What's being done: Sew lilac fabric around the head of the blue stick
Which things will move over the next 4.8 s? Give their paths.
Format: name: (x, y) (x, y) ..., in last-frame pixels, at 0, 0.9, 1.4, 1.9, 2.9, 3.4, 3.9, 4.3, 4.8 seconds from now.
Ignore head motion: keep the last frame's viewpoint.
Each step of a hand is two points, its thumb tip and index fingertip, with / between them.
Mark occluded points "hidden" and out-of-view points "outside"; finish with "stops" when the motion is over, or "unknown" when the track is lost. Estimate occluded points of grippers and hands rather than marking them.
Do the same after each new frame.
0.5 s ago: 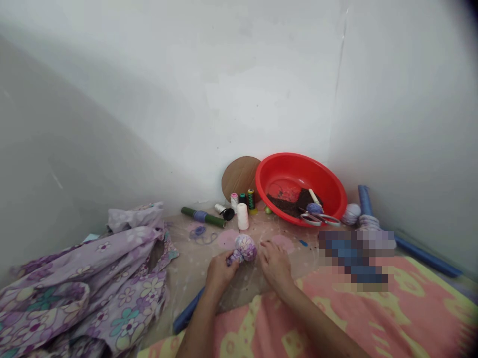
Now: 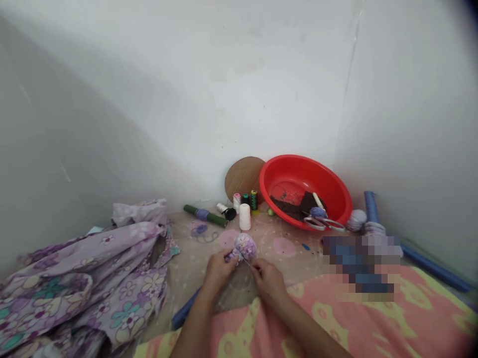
blue stick with lilac fabric head: (241, 250) (241, 250) (237, 253) (234, 260) (240, 255) (237, 256) (243, 253) stops
sewing needle with white thread: (249, 264) hidden hidden hidden (247, 242) (256, 225) (268, 204) (278, 201) hidden
right hand: (255, 267)/(252, 272) (247, 284)/(245, 285) (243, 253)/(240, 251) (238, 245)/(235, 245) (247, 243)/(245, 244) (243, 247)/(243, 250) (271, 207)/(269, 209) (284, 203)/(281, 206) unknown

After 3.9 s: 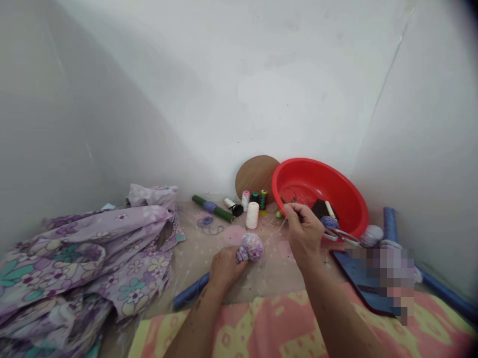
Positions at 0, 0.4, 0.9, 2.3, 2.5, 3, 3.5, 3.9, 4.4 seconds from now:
sewing needle with white thread: (284, 205) (298, 202) hidden (249, 259) (249, 259) (249, 259) stops
right hand: (287, 208)/(284, 210) (305, 206)/(300, 208) unknown

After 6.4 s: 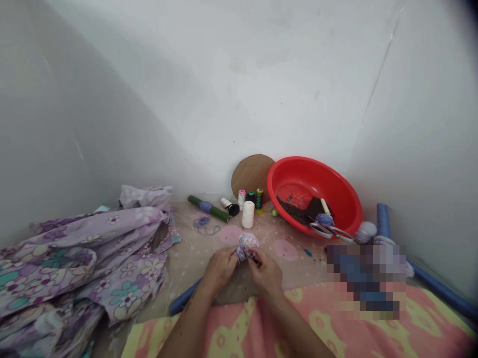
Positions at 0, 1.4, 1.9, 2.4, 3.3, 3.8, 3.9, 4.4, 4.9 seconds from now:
sewing needle with white thread: (249, 254) hidden hidden hidden hidden (284, 202) (310, 194) (253, 237) (259, 233)
left hand: (236, 255)/(242, 256) (242, 260)/(240, 252) (243, 262)/(240, 253) unknown

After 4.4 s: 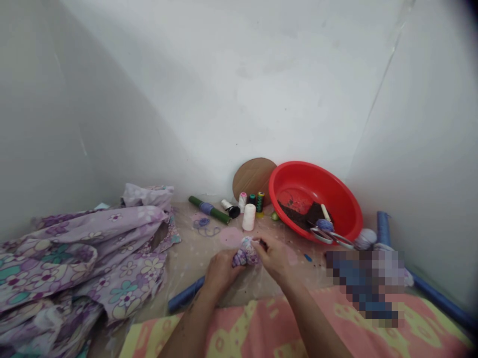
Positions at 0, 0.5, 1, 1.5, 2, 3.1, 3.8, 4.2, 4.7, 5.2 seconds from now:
sewing needle with white thread: (254, 240) (260, 236) (267, 231) (296, 225) (293, 236) (243, 255) stops
left hand: (244, 267)/(243, 255) (242, 267)/(242, 255) (243, 268)/(242, 255) (244, 268)/(243, 254) (241, 262)/(239, 250) (237, 258)/(234, 248) stops
right hand: (256, 242)/(252, 240) (248, 249)/(247, 253) (271, 234)/(268, 234) (301, 228)/(297, 230) (301, 238)/(299, 239) (248, 259)/(242, 260) (245, 262)/(239, 254) stops

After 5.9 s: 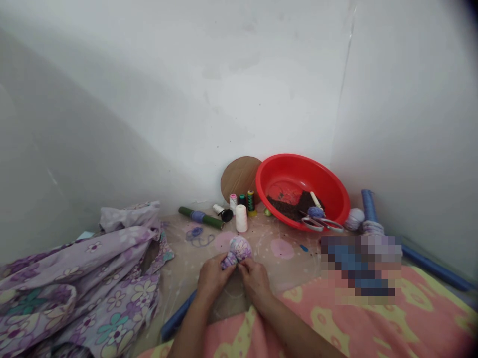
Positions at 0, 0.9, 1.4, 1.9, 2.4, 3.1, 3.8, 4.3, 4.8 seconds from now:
blue stick with lilac fabric head: (236, 253) (238, 252) (238, 254) (239, 253) (238, 254) (238, 253) (239, 254) (237, 257) (233, 262)
left hand: (233, 265)/(230, 253) (235, 267)/(235, 258) (232, 268)/(232, 254) (229, 263)/(233, 256) (239, 265)/(232, 258) stops
right hand: (242, 265)/(238, 269) (244, 267)/(239, 261) (246, 271)/(242, 264) (241, 273)/(242, 271) (243, 280)/(241, 284) (228, 328)/(226, 317) unknown

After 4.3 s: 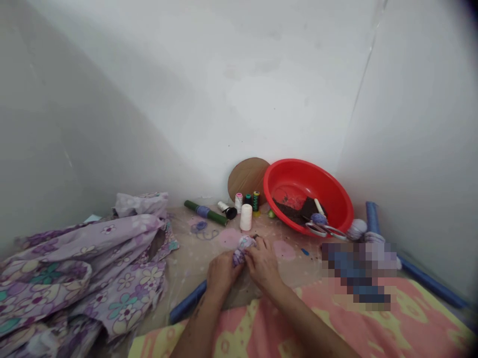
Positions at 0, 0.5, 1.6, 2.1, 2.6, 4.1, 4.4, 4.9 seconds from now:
sewing needle with white thread: hidden hidden (271, 218) (261, 231) (253, 241) hidden (249, 254) (243, 258)
right hand: (248, 252)/(245, 252) (242, 250)/(240, 248) (274, 226)/(270, 224) (244, 258)/(243, 259) (256, 242)/(255, 249) (256, 304)/(248, 296) (251, 254)/(247, 258) (248, 266)/(240, 258)

